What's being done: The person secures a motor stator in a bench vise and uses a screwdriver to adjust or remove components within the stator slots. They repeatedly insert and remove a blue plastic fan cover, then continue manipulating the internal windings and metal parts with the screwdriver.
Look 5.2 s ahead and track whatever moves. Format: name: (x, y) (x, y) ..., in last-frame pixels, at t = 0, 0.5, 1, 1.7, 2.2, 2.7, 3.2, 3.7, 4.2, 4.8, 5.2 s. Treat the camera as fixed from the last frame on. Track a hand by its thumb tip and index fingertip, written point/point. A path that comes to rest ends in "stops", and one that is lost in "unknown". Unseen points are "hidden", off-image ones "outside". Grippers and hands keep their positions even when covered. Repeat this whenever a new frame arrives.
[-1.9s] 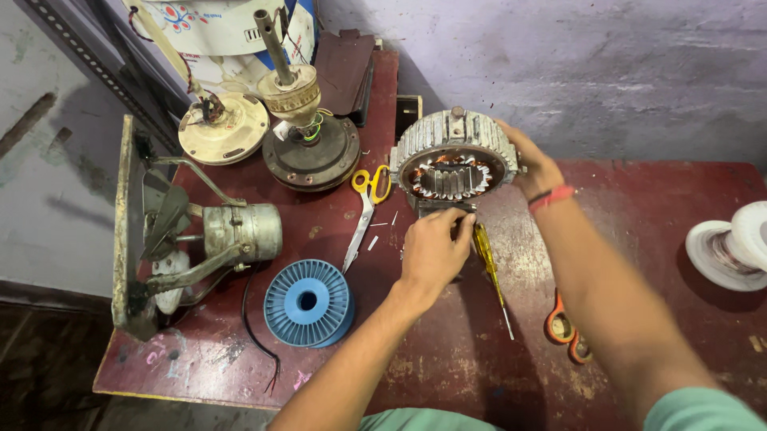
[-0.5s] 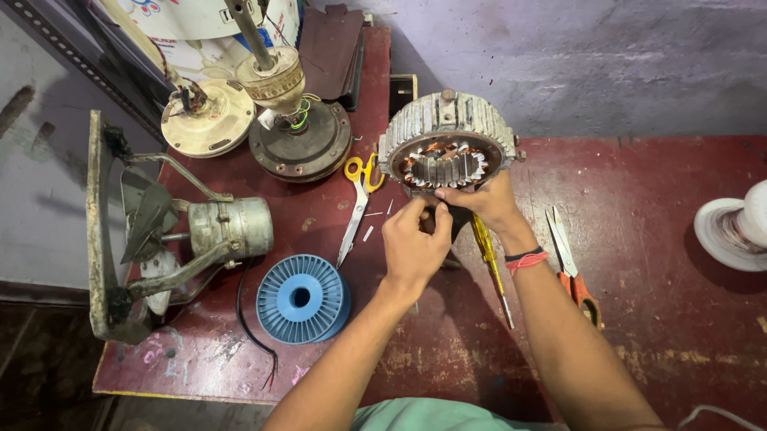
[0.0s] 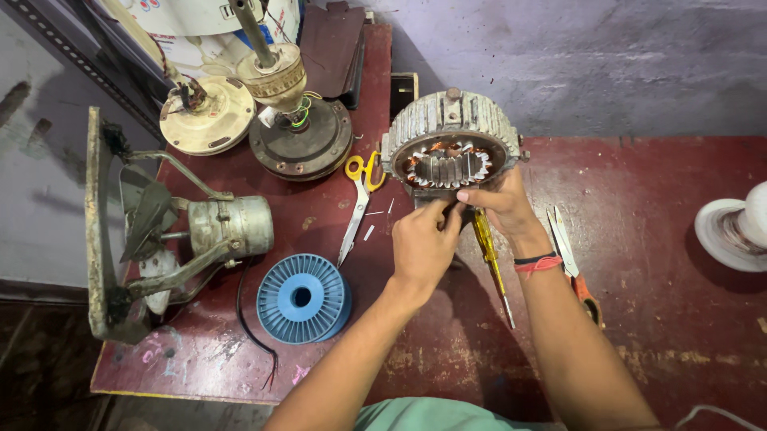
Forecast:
blue plastic wire spool: (303, 299) (303, 299) (303, 299) (303, 299) (303, 299) (303, 299) (303, 299) (303, 299) (303, 299) (329, 278) (306, 248)
left hand: (461, 208)/(451, 207) (455, 215)/(453, 210) (457, 226)/(452, 224) (449, 200)/(440, 191) (438, 187)/(430, 201) (443, 187)/(430, 207) (440, 191)/(431, 206) (435, 209)/(425, 216) (357, 341)/(343, 245) (327, 314)/(313, 227) (244, 251)/(295, 193)
right hand: (460, 194)/(462, 152) (452, 191)/(457, 155) (450, 192)/(455, 156) (457, 187)/(463, 147) (457, 191)/(462, 151) (455, 193)/(458, 164) (453, 194)/(457, 162) (497, 212)/(515, 176) (406, 324)/(405, 302) (359, 310)/(363, 293) (442, 295)/(444, 287)

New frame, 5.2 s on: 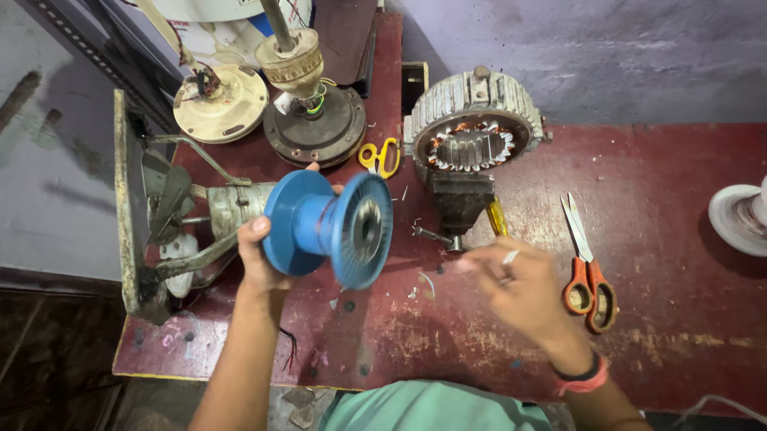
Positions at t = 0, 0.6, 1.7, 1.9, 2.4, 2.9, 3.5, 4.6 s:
blue plastic wire spool: (326, 226) (331, 259) (317, 266) stops
thin copper wire strand: (324, 223) (342, 260) hidden hidden (479, 164) (471, 164) (492, 143) (465, 153)
left hand: (272, 223)/(315, 170) (300, 275)/(319, 192) (480, 204)/(498, 181) (477, 206)/(491, 186) (466, 187)/(466, 171) (465, 170)/(450, 181) (379, 140)/(384, 146) (434, 74)/(460, 97)
right hand: (463, 269)/(465, 262) (548, 317)/(540, 312) (481, 227)/(492, 219) (484, 243)/(488, 231) (490, 160)/(497, 153) (481, 163)/(489, 153) (485, 157)/(492, 153) (465, 165)/(470, 162)

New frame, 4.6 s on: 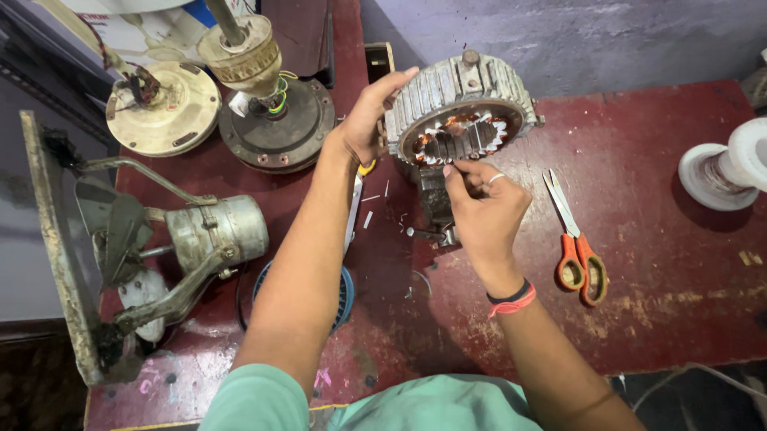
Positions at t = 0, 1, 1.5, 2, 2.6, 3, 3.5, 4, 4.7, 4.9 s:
thin copper wire strand: (449, 153) (472, 158) hidden hidden hidden hidden hidden hidden hidden hidden
left hand: (407, 71)/(436, 93) (406, 85)/(430, 94) (407, 90)/(430, 93) (406, 93)/(426, 99) (405, 92)/(427, 96) (407, 92)/(427, 97) (408, 95)/(427, 99) (387, 107)/(390, 121) (432, 179)/(425, 129) (453, 172)/(442, 129)
right hand: (450, 166)/(456, 162) (473, 168)/(470, 184) (472, 176)/(473, 197) (455, 181)/(459, 196) (458, 174)/(461, 186) (461, 181)/(464, 194) (480, 181)/(478, 198) (479, 177)/(512, 159) (454, 170)/(459, 131) (455, 169)/(460, 129)

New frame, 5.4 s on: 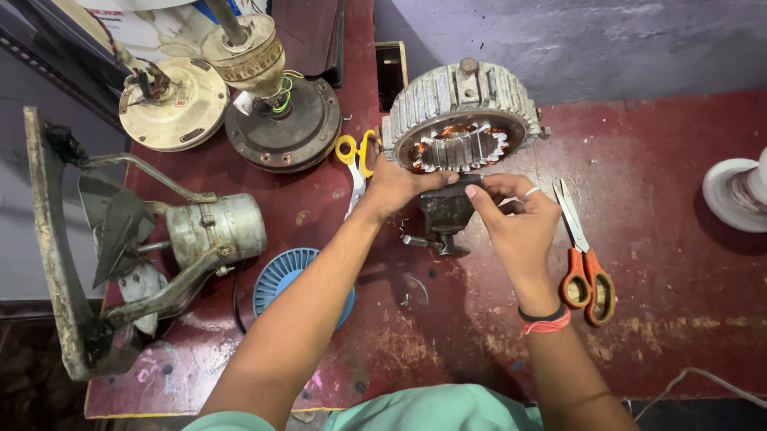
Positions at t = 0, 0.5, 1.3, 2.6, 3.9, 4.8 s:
right hand: (476, 189)/(486, 184) (482, 191)/(484, 193) (492, 209)/(493, 216) (463, 172)/(480, 119) (469, 179)/(471, 133) (485, 207)/(490, 209)

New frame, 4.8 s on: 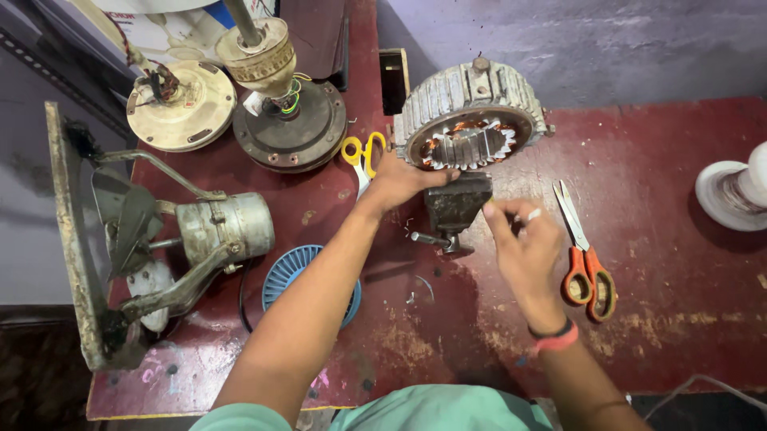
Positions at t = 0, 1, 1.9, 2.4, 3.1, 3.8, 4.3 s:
left hand: (454, 177)/(447, 143) (453, 177)/(447, 145) (453, 178)/(445, 139) (455, 180)/(449, 138) (446, 212)/(458, 204) (479, 219)/(497, 198) (486, 219)/(491, 198)
right hand: (491, 206)/(496, 208) (490, 207)/(490, 212) (480, 193)/(481, 202) (453, 345)/(453, 350) (466, 342)/(466, 358) (470, 350)/(469, 364) (505, 241)/(503, 256)

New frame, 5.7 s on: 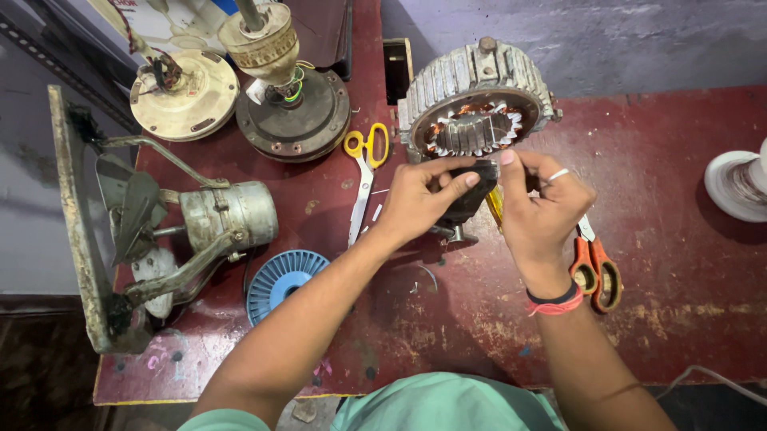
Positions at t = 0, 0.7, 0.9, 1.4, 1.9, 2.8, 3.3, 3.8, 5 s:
thin copper wire strand: (493, 158) (507, 138) (503, 134) (497, 126) (486, 138) (494, 140) (494, 140) (487, 150) (496, 165)
left hand: (474, 178)/(472, 160) (400, 156)/(400, 164) (349, 102)/(377, 103) (406, 59)/(453, 94) (417, 67)/(444, 81) (416, 77)/(442, 88) (420, 78)/(448, 86) (421, 87)/(446, 87) (422, 86)/(448, 86)
right hand: (508, 152)/(508, 157) (508, 142)/(510, 151) (506, 141)/(511, 150) (497, 135)/(504, 148) (489, 149)/(491, 152) (495, 155)/(496, 159) (493, 156)/(493, 169) (489, 161)/(489, 174) (499, 179)/(499, 192)

